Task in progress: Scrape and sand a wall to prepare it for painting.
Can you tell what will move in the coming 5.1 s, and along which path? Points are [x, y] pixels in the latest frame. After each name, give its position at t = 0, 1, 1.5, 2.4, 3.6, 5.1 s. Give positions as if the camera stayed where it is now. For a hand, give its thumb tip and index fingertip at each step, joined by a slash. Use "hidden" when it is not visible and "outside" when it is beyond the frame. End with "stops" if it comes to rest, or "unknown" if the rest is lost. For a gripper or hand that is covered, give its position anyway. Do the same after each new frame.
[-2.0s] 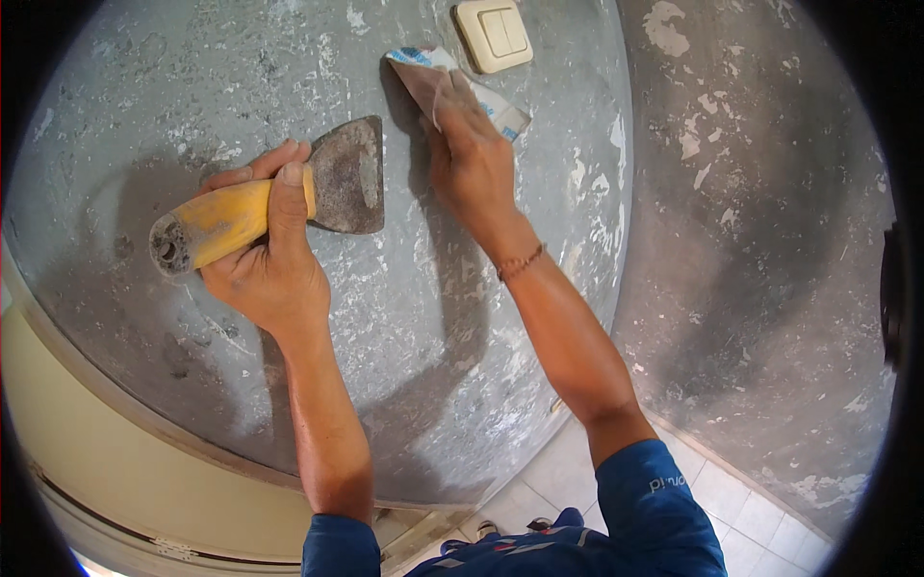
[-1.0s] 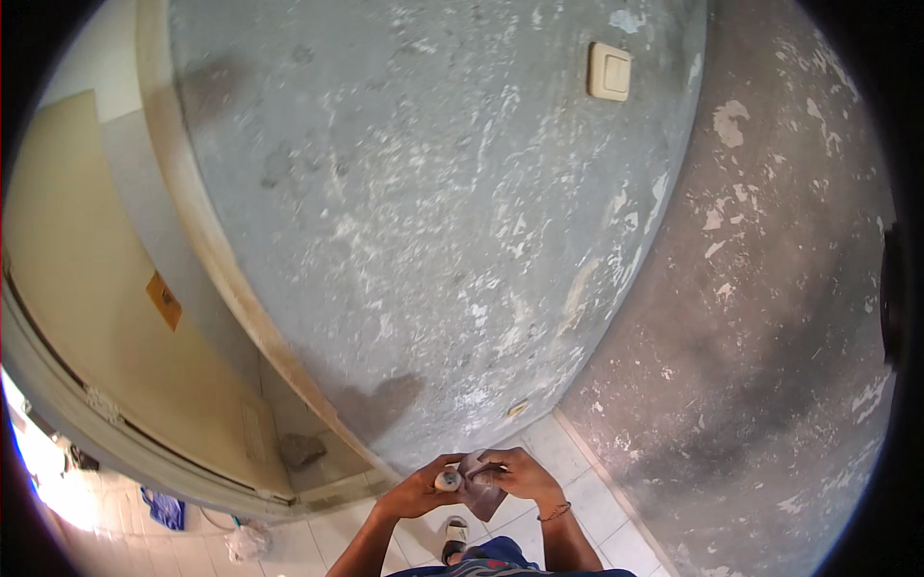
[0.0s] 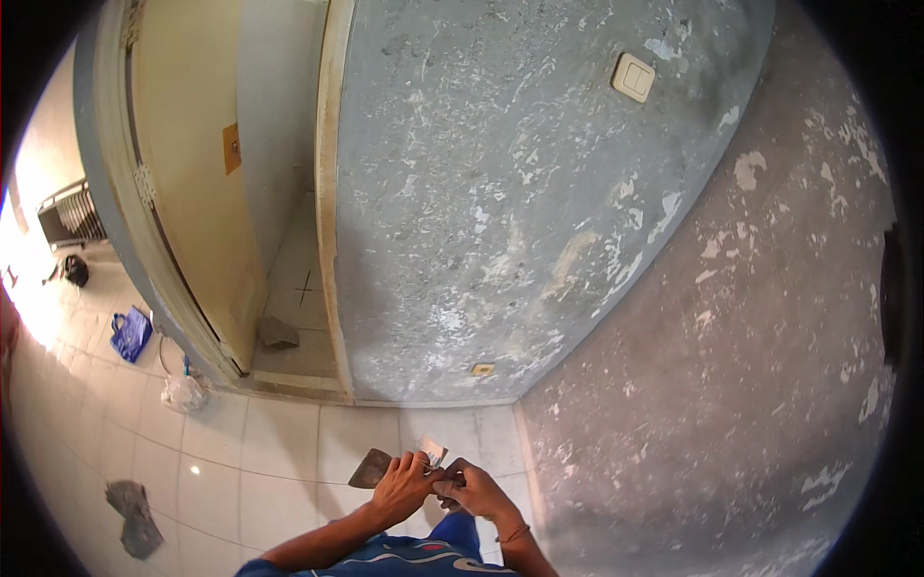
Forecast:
metal scraper with yellow handle: [390, 470] [598, 321] [650, 236] [628, 178] [641, 165] [659, 186]
sandpaper sheet with blue-printed white back: [446, 466] [422, 353] [524, 105] [566, 98] [583, 105] [626, 134]
left hand: [429, 484]/[439, 469] [431, 365]/[429, 359] [531, 133]/[550, 108] [575, 119]/[591, 89] [588, 142]/[608, 111] [637, 163]/[644, 133]
right hand: [433, 487]/[440, 482] [596, 362]/[591, 338] [635, 267]/[637, 253] [635, 205]/[641, 175] [639, 191]/[651, 167] [652, 209]/[664, 185]

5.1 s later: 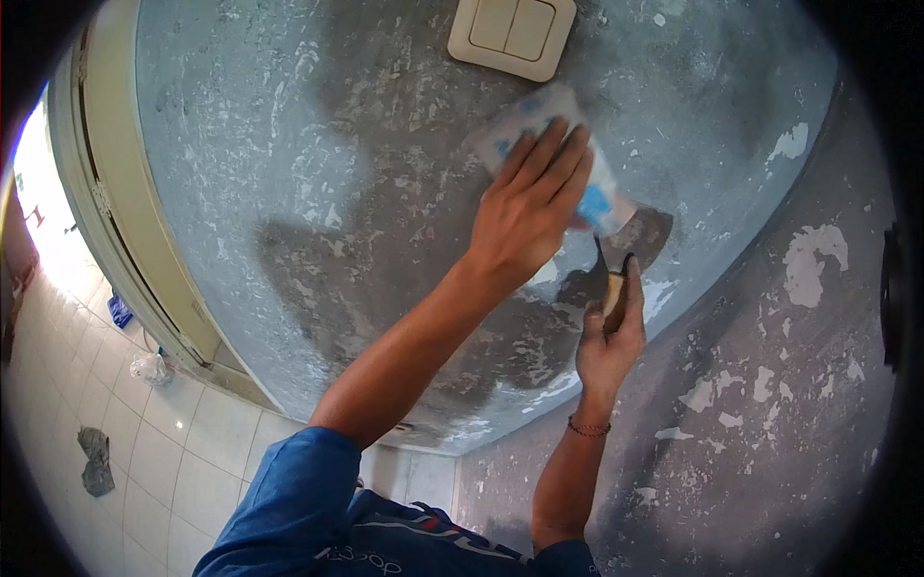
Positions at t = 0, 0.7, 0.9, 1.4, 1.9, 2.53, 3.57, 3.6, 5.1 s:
metal scraper with yellow handle: [625, 263] [622, 260] [623, 265] [620, 264] [637, 293] [640, 326] [628, 308] [628, 306] [631, 291]
sandpaper sheet with blue-printed white back: [550, 156] [614, 56] [616, 81] [621, 62] [645, 77] [660, 101] [670, 121] [670, 118] [623, 113]
left hand: [576, 215]/[588, 154] [657, 107]/[655, 49] [638, 135]/[643, 73] [658, 122]/[674, 72] [671, 139]/[688, 91] [684, 159]/[696, 111] [615, 140]/[694, 153] [614, 149]/[689, 165] [624, 174]/[654, 156]
right hand: [600, 306]/[634, 261] [598, 305]/[634, 265] [596, 308]/[632, 269] [596, 306]/[633, 270] [608, 333]/[645, 300] [608, 364]/[649, 333] [596, 345]/[632, 313] [595, 345]/[632, 314] [602, 329]/[643, 296]

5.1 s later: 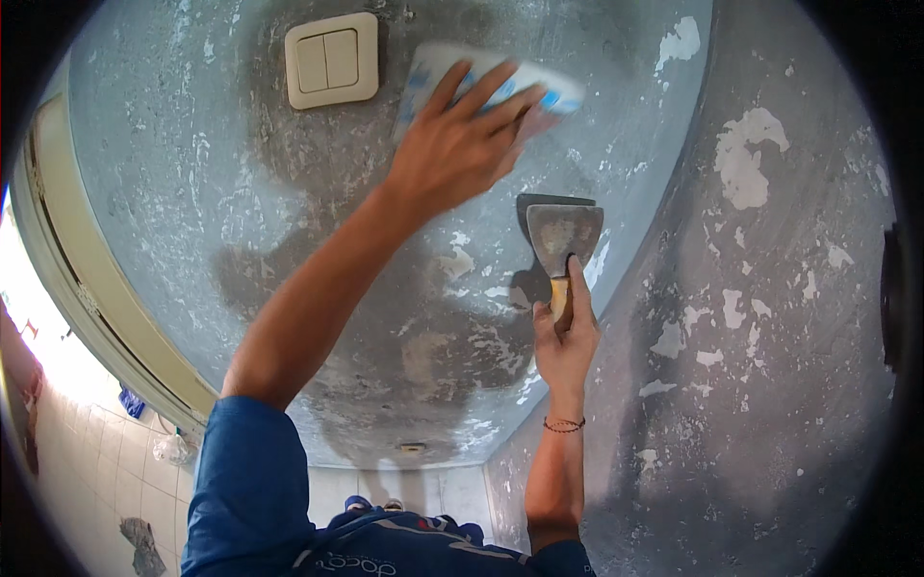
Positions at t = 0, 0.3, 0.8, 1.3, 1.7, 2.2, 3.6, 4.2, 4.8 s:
metal scraper with yellow handle: [562, 260] [574, 234] [567, 239] [568, 207] [566, 228] [552, 242] [418, 257] [327, 258] [300, 265]
sandpaper sheet with blue-printed white back: [484, 92] [476, 60] [465, 94] [474, 40] [452, 103] [322, 249] [246, 227] [216, 242] [215, 239]
left hand: [507, 149]/[529, 120] [507, 101]/[516, 64] [490, 124]/[505, 86] [512, 69]/[532, 22] [464, 157]/[482, 115] [327, 285]/[333, 251] [268, 251]/[266, 225] [252, 264]/[236, 223] [238, 259]/[231, 227]
right hand: [544, 306]/[574, 260] [561, 291]/[580, 225] [559, 271]/[576, 200] [559, 253]/[580, 177] [562, 258]/[585, 186] [537, 289]/[558, 220] [405, 320]/[407, 253] [331, 309]/[318, 249] [305, 310]/[291, 248]

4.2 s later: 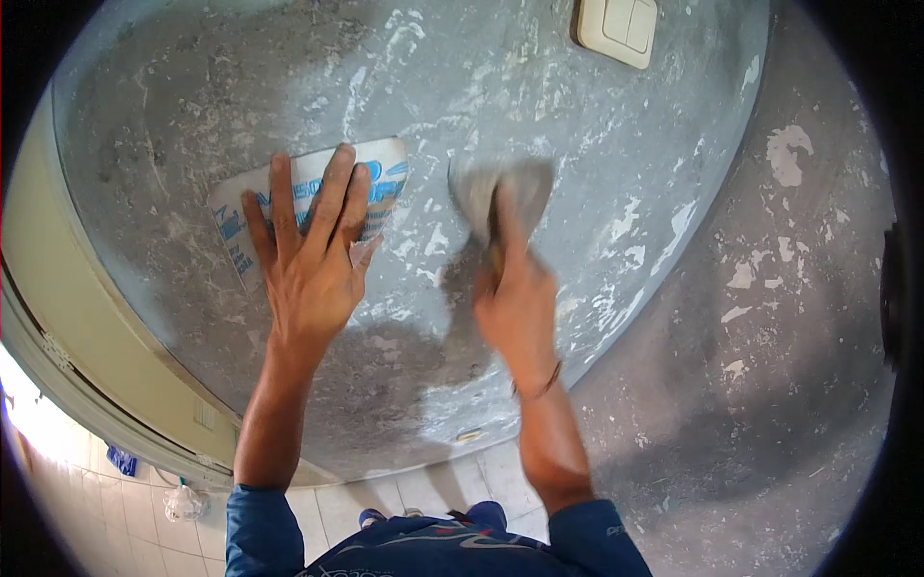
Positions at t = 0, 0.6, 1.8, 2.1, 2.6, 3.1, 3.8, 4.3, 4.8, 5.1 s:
metal scraper with yellow handle: [500, 221] [470, 230] [496, 298] [508, 289] [506, 289] [512, 278] [510, 287] [511, 264] [563, 224] [561, 243]
sandpaper sheet with blue-printed white back: [310, 206] [312, 201] [324, 211] [332, 203] [331, 206] [335, 207] [341, 209] [346, 213] [386, 203] [382, 205]
left hand: [365, 239]/[367, 172] [358, 229]/[355, 178] [372, 237]/[362, 183] [387, 240]/[375, 182] [386, 245]/[375, 188] unknown
right hand: [491, 283]/[503, 208] [463, 289]/[472, 206] [490, 329]/[515, 261] [497, 333]/[522, 263] [497, 330]/[524, 258] [495, 325]/[525, 255] [506, 311]/[534, 241] [511, 287]/[532, 209] [552, 260]/[578, 191] [545, 259]/[575, 214]

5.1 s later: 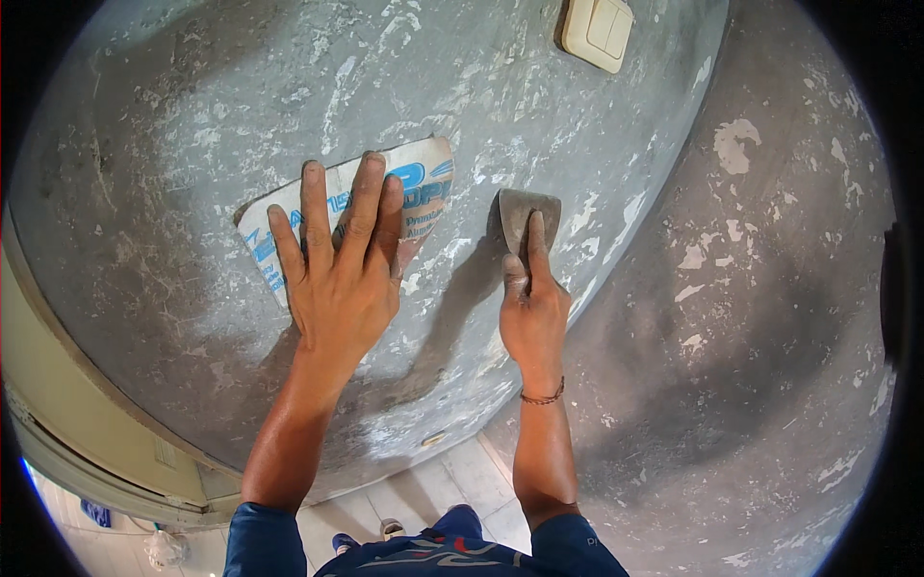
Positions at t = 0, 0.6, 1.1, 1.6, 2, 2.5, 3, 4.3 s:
metal scraper with yellow handle: [527, 241] [530, 218] [527, 224] [524, 224] [518, 219] [526, 212] stops
right hand: [512, 257]/[540, 211] [514, 248]/[543, 197] [509, 247]/[533, 203] [504, 251]/[538, 201] [500, 248]/[524, 206] [504, 244]/[539, 195] [515, 237]/[546, 193] [516, 228]/[538, 187]

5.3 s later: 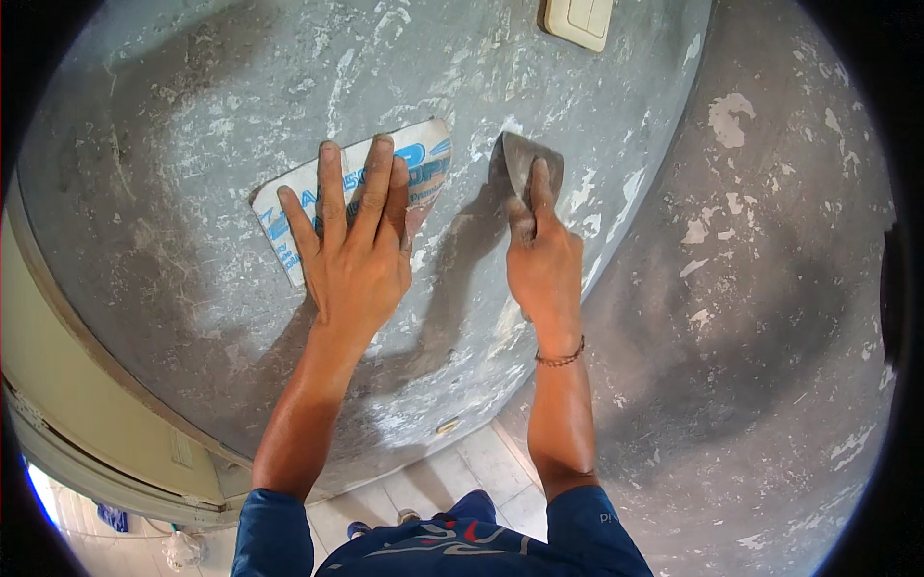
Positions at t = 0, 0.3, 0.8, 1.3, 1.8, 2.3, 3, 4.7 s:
metal scraper with yellow handle: [530, 186] [570, 189] [465, 409] [437, 429] [447, 449] [423, 448] [432, 451] [171, 244]
sandpaper sheet with blue-printed white back: [354, 192] [351, 192] [428, 414] [432, 453] [454, 485] [405, 465] [458, 458] [413, 118]
left hand: [403, 217]/[400, 168] [403, 215]/[397, 168] [415, 415]/[425, 419] [440, 432]/[445, 427] [448, 442]/[445, 443] [389, 454]/[358, 439] [450, 505]/[466, 472] [132, 272]/[123, 255]
right hand: [521, 193]/[545, 156] [549, 215]/[583, 179] [459, 428]/[465, 419] [456, 453]/[455, 430] [445, 480]/[440, 463] [423, 470]/[416, 452] [445, 463]/[429, 456] [395, 168]/[394, 103]

